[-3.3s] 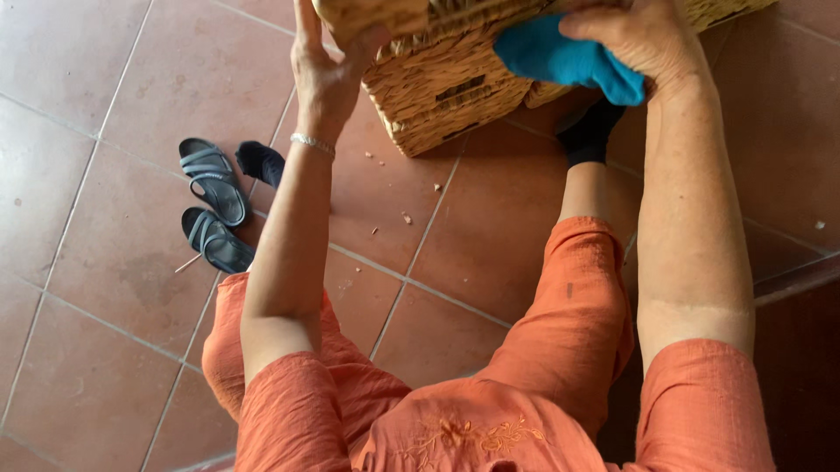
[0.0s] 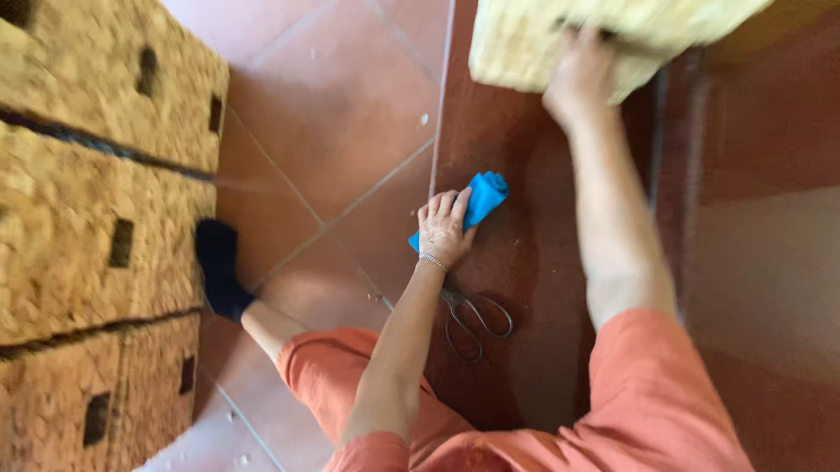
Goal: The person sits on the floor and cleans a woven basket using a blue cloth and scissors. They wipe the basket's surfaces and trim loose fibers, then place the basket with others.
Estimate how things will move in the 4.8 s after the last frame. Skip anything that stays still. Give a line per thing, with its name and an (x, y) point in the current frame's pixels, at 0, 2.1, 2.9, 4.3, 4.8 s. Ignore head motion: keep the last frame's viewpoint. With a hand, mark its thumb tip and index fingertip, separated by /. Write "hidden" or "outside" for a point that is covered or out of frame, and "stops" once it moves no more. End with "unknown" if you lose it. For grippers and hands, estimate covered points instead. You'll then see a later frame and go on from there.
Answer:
blue cloth: (472, 206) outside outside outside outside
rectangular woven basket with notched handles: (591, 37) (720, 392) (168, 452) (106, 470) (106, 470)
right hand: (563, 45)/(565, 17) outside/(768, 332) outside outside outside

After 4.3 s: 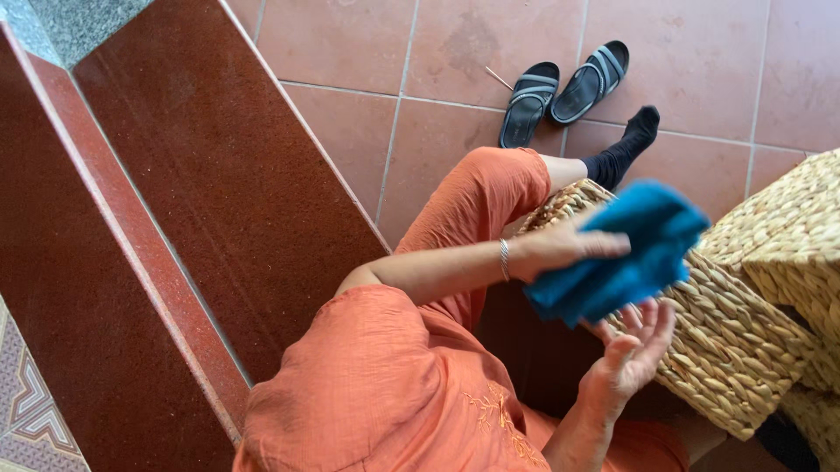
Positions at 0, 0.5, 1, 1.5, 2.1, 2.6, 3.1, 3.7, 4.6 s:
blue cloth: (623, 256) (632, 260) (659, 309) (547, 248) (695, 417) (625, 334) (702, 463) outside outside
rectangular woven basket with notched handles: (696, 321) (696, 321) (634, 320) (597, 327) (568, 309) (575, 339) (584, 354) (566, 355) (556, 360)
left hand: (618, 245)/(630, 214) (617, 260)/(628, 234) (526, 242)/(529, 221) (488, 233)/(505, 228) (485, 230)/(501, 221) (469, 256)/(482, 239) (507, 261)/(524, 236) (537, 282)/(533, 282) (548, 243)/(541, 248)
right hand: (627, 341)/(651, 304) (598, 277)/(661, 265) (630, 348)/(664, 326) (535, 297)/(558, 273) (679, 405)/(725, 417) (616, 365)/(645, 351) (685, 461)/outside outside outside

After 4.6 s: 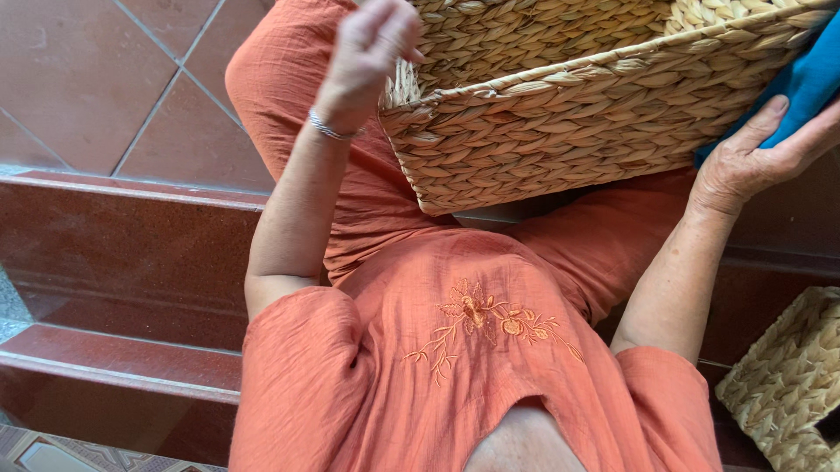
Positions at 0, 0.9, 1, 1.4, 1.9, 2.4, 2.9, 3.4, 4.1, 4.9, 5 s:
blue cloth: (803, 92) (806, 75) (768, 72) (441, 156) (493, 82) (737, 109) (433, 150) (701, 78) (734, 71) (771, 63) (761, 56)
rectangular woven basket with notched handles: (584, 98) (587, 99) (548, 104) (572, 116) (562, 105) (552, 108) (574, 80) (545, 107) (517, 92) (542, 83) (540, 84)
left hand: (420, 21)/(423, 35) (431, 87)/(431, 79) (426, 78)/(432, 75) (428, 59)/(411, 77) (419, 28)/(398, 52) (436, 43)/(411, 64) (424, 31)/(411, 45) (418, 45)/(411, 73) (395, 8)/(392, 35) (403, 51)/(389, 66) (404, 53)/(391, 68)
right hand: (782, 103)/outside (781, 89)/outside (709, 93)/(783, 68) (470, 185)/(474, 166) (509, 144)/(526, 116) (723, 95)/(783, 72) (469, 172)/(453, 158) (653, 111)/(704, 87) (687, 63)/(702, 61) (748, 83)/(801, 48) (739, 91)/(778, 53)

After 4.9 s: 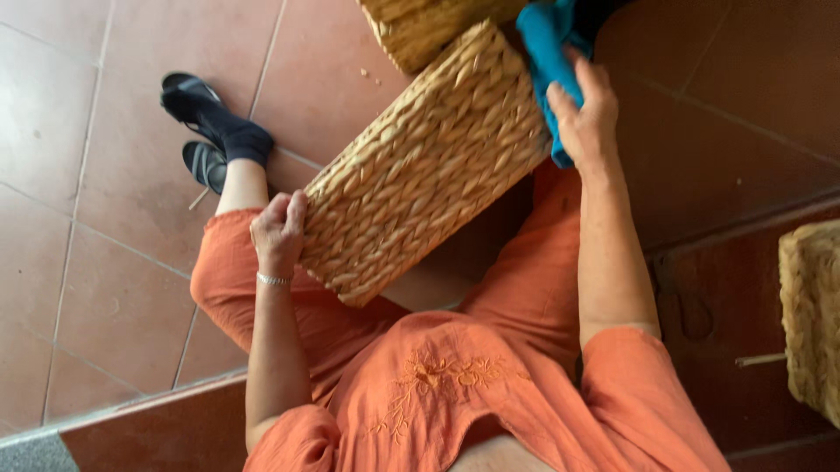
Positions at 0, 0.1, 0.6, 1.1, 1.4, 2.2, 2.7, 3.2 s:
blue cloth: (551, 66) (542, 66) (561, 112) (572, 85) (490, 89) (350, 4) (283, 248) (269, 261)
rectangular woven basket with notched handles: (420, 164) (419, 166) (429, 185) (427, 169) (415, 164) (386, 175) (376, 133) (379, 123)
left hand: (297, 194)/(298, 208) (298, 195)/(299, 208) (475, 128)/(454, 127) (404, 121)/(411, 130) (278, 142)/(304, 165) (284, 175)/(309, 189) (262, 171)/(286, 173) (268, 170)/(285, 168)
right hand: (549, 85)/(561, 46) (548, 94)/(554, 57) (559, 118)/(554, 99) (581, 121)/(593, 73) (498, 146)/(505, 98) (384, 62)/(363, 12) (338, 241)/(304, 228) (317, 265)/(284, 253)

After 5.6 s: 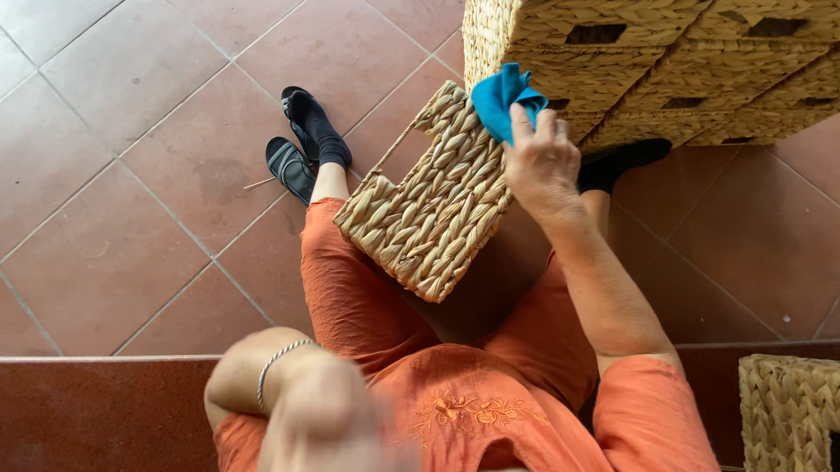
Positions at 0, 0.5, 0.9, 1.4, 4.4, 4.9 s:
blue cloth: (505, 102) (400, 220) (500, 107) (490, 99) hidden (380, 299)
rectangular woven basket with notched handles: (430, 197) (454, 198) (443, 207) (448, 217) hidden (460, 222)
left hand: (411, 435)/(387, 400) (357, 200)/(367, 216) (360, 197)/(362, 224) (373, 199)/(381, 213) unknown
right hand: (508, 142)/(520, 102) (440, 230)/(430, 220) (498, 151)/(504, 119) (498, 136)/(500, 118) unknown

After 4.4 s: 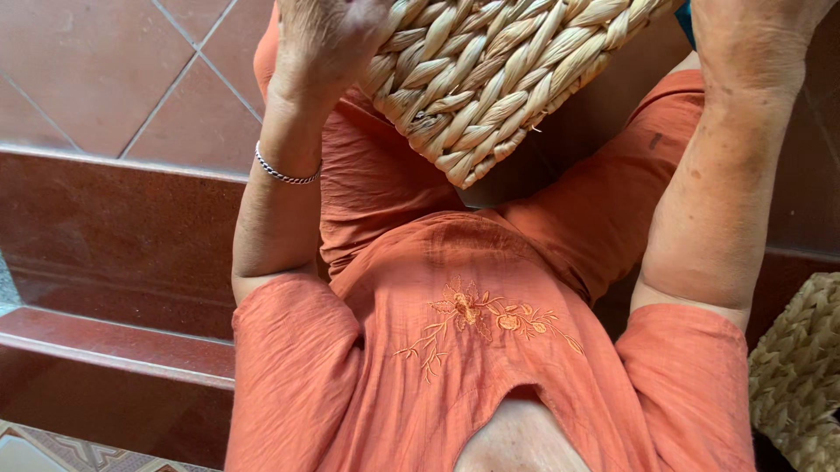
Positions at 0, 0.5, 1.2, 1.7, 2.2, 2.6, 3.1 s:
blue cloth: hidden (380, 156) (418, 77) outside (634, 13) (574, 33) (602, 71)
rectangular woven basket with notched handles: hidden (528, 32) outside (554, 42) (472, 92) (419, 118) (482, 124)

